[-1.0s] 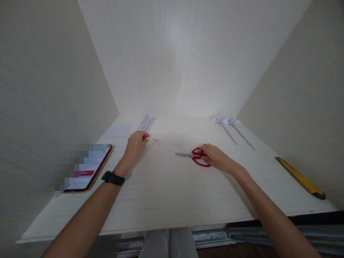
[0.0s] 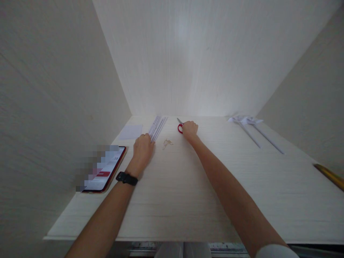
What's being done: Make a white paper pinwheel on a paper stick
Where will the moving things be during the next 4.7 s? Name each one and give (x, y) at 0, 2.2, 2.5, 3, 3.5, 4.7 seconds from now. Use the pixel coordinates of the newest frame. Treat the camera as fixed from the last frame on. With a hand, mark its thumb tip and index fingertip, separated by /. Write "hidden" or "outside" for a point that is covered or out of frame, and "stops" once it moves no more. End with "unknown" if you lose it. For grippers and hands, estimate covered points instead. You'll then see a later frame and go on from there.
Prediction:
red-handled scissors: (182, 126) (189, 140) stops
white paper square: (131, 132) (131, 132) (141, 134) (141, 135) hidden (174, 132)
right hand: (181, 127)/(185, 124) (171, 158)/(171, 153) (171, 158)/(171, 155) (176, 156)/(172, 157) (174, 158)/(172, 160) (183, 133)/(180, 140)

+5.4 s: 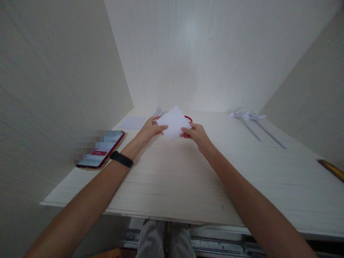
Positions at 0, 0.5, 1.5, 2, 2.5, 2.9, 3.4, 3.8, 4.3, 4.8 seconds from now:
left hand: (168, 126)/(166, 118) (172, 131)/(173, 131) (172, 130)/(174, 130) (171, 125)/(174, 126) (170, 123)/(172, 125) (169, 123)/(172, 126) (170, 127)/(172, 128) (172, 129)/(175, 129) (173, 131)/(175, 133) (170, 127)/(172, 129)

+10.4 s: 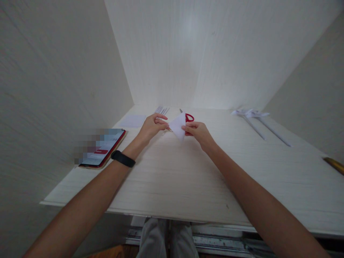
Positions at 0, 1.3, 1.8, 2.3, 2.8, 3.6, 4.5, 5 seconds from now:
white paper square: (178, 126) (179, 128) (180, 128) (180, 124) (182, 124) (178, 127) (175, 134) (175, 133)
left hand: (170, 127)/(168, 120) (171, 128)/(169, 122) (171, 123)/(170, 120) (171, 124)/(172, 120) (172, 127)/(171, 124) (174, 122)/(173, 124) (181, 128)/(178, 126) (181, 127)/(178, 124)
right hand: (181, 124)/(181, 125) (184, 124)/(184, 126) (184, 122)/(184, 125) (184, 120)/(186, 125) (184, 121)/(188, 125) (180, 125)/(185, 127) (173, 128)/(181, 132) (175, 127)/(181, 131)

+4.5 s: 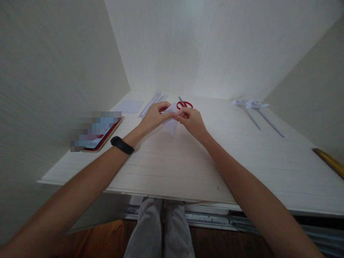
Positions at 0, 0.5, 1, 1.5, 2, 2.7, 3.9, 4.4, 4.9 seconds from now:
left hand: (178, 115)/(175, 113) (178, 114)/(175, 110) (174, 112)/(172, 110) (176, 115)/(173, 112) (175, 115)/(173, 113) (175, 113)/(173, 114) (174, 112)/(173, 115) (173, 112)/(172, 114) (169, 106)/(168, 107)
right hand: (169, 114)/(178, 119) (171, 114)/(178, 118) (175, 112)/(178, 116) (177, 109)/(179, 113) (179, 107)/(180, 112) (182, 104)/(182, 109) (183, 104)/(182, 107) (182, 104)/(182, 107) (174, 115)/(174, 116)

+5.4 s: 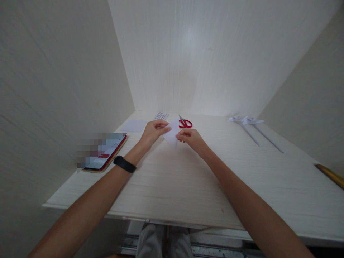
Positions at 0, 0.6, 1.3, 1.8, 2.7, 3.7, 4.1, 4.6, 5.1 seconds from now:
white paper square: (173, 133) (172, 132) (171, 131) (173, 131) (179, 130) (175, 136) (176, 137) stops
left hand: (170, 124)/(169, 126) (169, 124)/(168, 125) (168, 123)/(167, 124) (172, 126)/(170, 125) (173, 125)/(174, 112) (177, 132)/(175, 134) (178, 133)/(175, 135) (179, 135)/(177, 136) (180, 136)/(177, 136)
right hand: (175, 135)/(175, 136) (174, 135)/(175, 136) (173, 137)/(174, 138) (175, 134)/(176, 135) (184, 125)/(182, 126) (181, 126)/(181, 128) (181, 125)/(181, 128) (182, 124)/(184, 128) (184, 122)/(185, 127)

